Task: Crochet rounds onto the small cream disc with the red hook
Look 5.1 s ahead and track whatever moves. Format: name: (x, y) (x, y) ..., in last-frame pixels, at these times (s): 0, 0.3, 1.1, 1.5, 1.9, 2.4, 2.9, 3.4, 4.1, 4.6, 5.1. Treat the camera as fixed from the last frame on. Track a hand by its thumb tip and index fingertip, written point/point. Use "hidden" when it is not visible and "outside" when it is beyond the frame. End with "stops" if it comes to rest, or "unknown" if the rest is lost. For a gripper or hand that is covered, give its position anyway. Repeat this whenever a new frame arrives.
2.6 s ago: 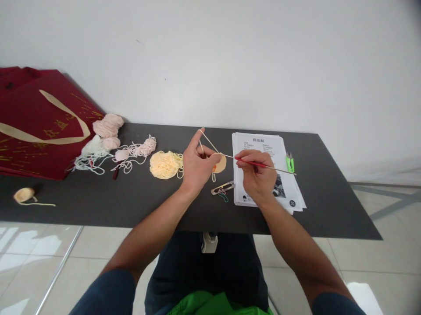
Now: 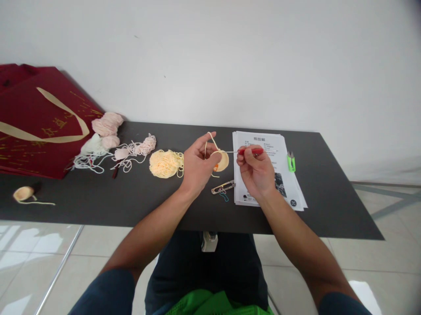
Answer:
red crochet hook: (251, 151) (254, 152) (254, 155) (256, 153) (259, 156) (247, 176) (244, 172) (257, 155) (261, 158) (253, 151) (249, 151)
left hand: (223, 154)/(215, 133) (222, 154)/(213, 130) (224, 154)/(209, 129) (226, 155)/(202, 126) (224, 154)/(202, 125) (219, 149)/(198, 126) (223, 148)/(204, 131) (227, 159)/(208, 129) (224, 156)/(205, 124) (226, 158)/(214, 129) (225, 151)/(202, 121)
right hand: (245, 149)/(248, 152) (246, 151)/(251, 152) (243, 154)/(250, 152) (247, 152)/(252, 153) (247, 155)/(254, 154) (232, 168)/(229, 165) (229, 166)/(229, 162) (244, 156)/(251, 154) (244, 156)/(252, 157) (245, 151)/(250, 150) (243, 149)/(245, 147)

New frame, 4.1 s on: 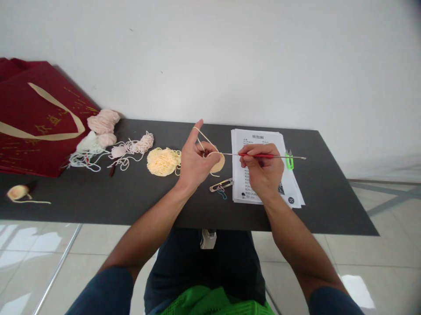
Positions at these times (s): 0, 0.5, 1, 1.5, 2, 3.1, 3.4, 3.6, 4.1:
red crochet hook: (259, 156) (252, 148) (247, 148) (245, 158) (243, 152) (255, 151) (255, 151) (255, 151) (244, 148)
small cream crocheted disc: (218, 163) (221, 162) (221, 158) (220, 159) (218, 158) (212, 161) (209, 164) (208, 165) (214, 158)
left hand: (222, 154)/(203, 121) (225, 155)/(212, 126) (224, 149)/(200, 118) (224, 148)/(199, 121) (224, 149)/(200, 121) (220, 155)/(206, 122) (217, 159)/(214, 125) (215, 161)/(219, 129) (224, 153)/(220, 133)
right hand: (242, 154)/(250, 155) (244, 149)/(249, 148) (241, 147)/(243, 145) (235, 155)/(232, 150) (240, 151)/(238, 149) (252, 149)/(252, 149) (253, 150)/(253, 150) (252, 151)/(252, 151) (244, 145)/(240, 148)

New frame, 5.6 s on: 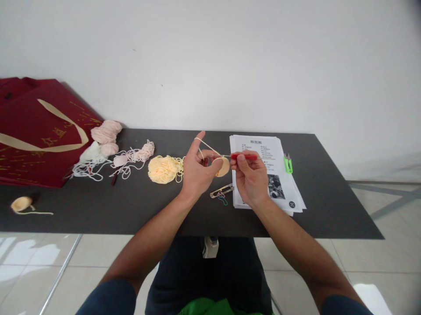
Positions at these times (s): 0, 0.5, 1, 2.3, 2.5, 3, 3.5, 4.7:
red crochet hook: (245, 157) (255, 158) (253, 165) (242, 172) (246, 159) (256, 164) (256, 156) (237, 178)
small cream crocheted disc: (223, 167) (221, 166) (219, 165) (220, 159) (222, 162) (220, 168) (219, 169) (216, 165)
left hand: (222, 159)/(203, 131) (219, 156)/(204, 132) (218, 156)/(203, 134) (217, 152)/(201, 137) (219, 154)/(201, 136) (221, 162)/(203, 138) (219, 161)/(209, 134) (220, 154)/(204, 132)
right hand: (238, 155)/(241, 155) (246, 157)/(251, 157) (239, 163)/(246, 161) (228, 168)/(229, 164) (236, 159)/(240, 156) (240, 162)/(244, 164) (245, 156)/(251, 156) (226, 173)/(224, 168)

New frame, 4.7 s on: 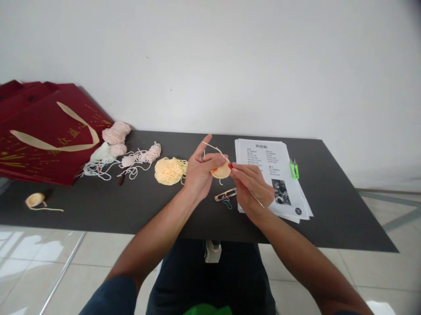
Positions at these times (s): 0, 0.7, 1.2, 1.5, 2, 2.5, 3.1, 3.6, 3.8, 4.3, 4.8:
red crochet hook: (243, 182) (255, 162) (260, 163) (260, 166) (254, 162) (247, 163) (248, 163) (259, 164) (261, 164) (257, 171) (251, 180)
small cream crocheted disc: (222, 169) (225, 172) (218, 172) (214, 174) (217, 172) (223, 171) (226, 172) (226, 172) (226, 172) (225, 169) (224, 164)
left hand: (227, 158)/(211, 136) (231, 163)/(211, 136) (227, 165)/(213, 135) (222, 170)/(221, 140) (228, 168)/(226, 149) (230, 163)/(216, 138) (232, 164)/(211, 136) (228, 162)/(211, 136) (228, 163)/(211, 137) (225, 160)/(211, 138) (221, 154)/(206, 138)
right hand: (232, 177)/(231, 172) (248, 161)/(252, 160) (252, 162)/(257, 162) (251, 165)/(256, 164) (249, 161)/(252, 160) (242, 161)/(243, 160) (243, 162)/(244, 161) (250, 163)/(256, 162) (251, 164)/(257, 163) (244, 169)/(250, 167) (238, 175)/(239, 173)

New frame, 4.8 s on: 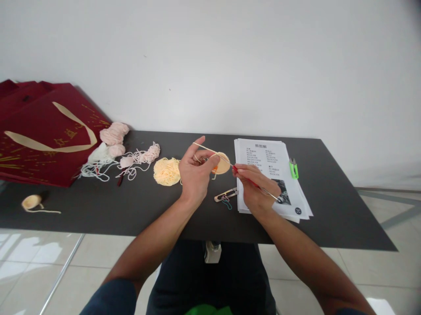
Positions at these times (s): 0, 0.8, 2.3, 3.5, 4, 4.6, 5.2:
red crochet hook: (251, 180) (258, 163) (248, 168) (256, 164) (253, 170) (251, 172) (254, 161)
small cream crocheted disc: (223, 164) (228, 171) (225, 171) (223, 171) (225, 170) (223, 170) (226, 172)
left hand: (221, 155)/(205, 138) (228, 165)/(215, 142) (230, 162)/(217, 137) (226, 161)/(212, 135) (227, 159)/(211, 133) (227, 159)/(217, 139) (231, 165)/(219, 139)
right hand: (238, 175)/(239, 173) (250, 164)/(254, 161) (238, 166)/(239, 162) (247, 163)/(251, 161) (240, 167)/(246, 164) (239, 171)/(241, 166) (248, 161)/(250, 161)

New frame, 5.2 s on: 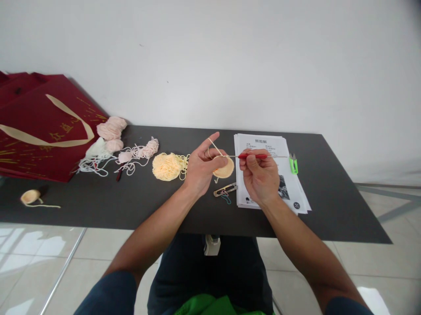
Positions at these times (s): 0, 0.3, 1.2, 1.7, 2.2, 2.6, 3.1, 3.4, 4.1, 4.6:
red crochet hook: (254, 156) (260, 154) (254, 157) (246, 158) (256, 159) (258, 161) (250, 176) (246, 174) (263, 163) (264, 158)
small cream crocheted disc: (225, 167) (222, 167) (216, 170) (223, 167) (223, 167) (224, 166) (223, 160) (225, 159) (224, 167) (223, 168)
left hand: (230, 160)/(219, 134) (227, 157)/(217, 132) (225, 165)/(227, 150) (228, 157)/(215, 131) (224, 157)/(216, 134) (223, 156)/(215, 135) (221, 152)/(208, 135) (225, 152)/(212, 134) (225, 159)/(213, 132) (223, 159)/(217, 133)
right hand: (247, 156)/(250, 155) (253, 153)/(256, 153) (251, 155)/(253, 156) (243, 155)/(243, 155) (249, 157)/(253, 158) (249, 159)/(253, 160) (237, 171)/(238, 167) (232, 171)/(234, 167) (247, 161)/(253, 162) (252, 157)/(258, 157)

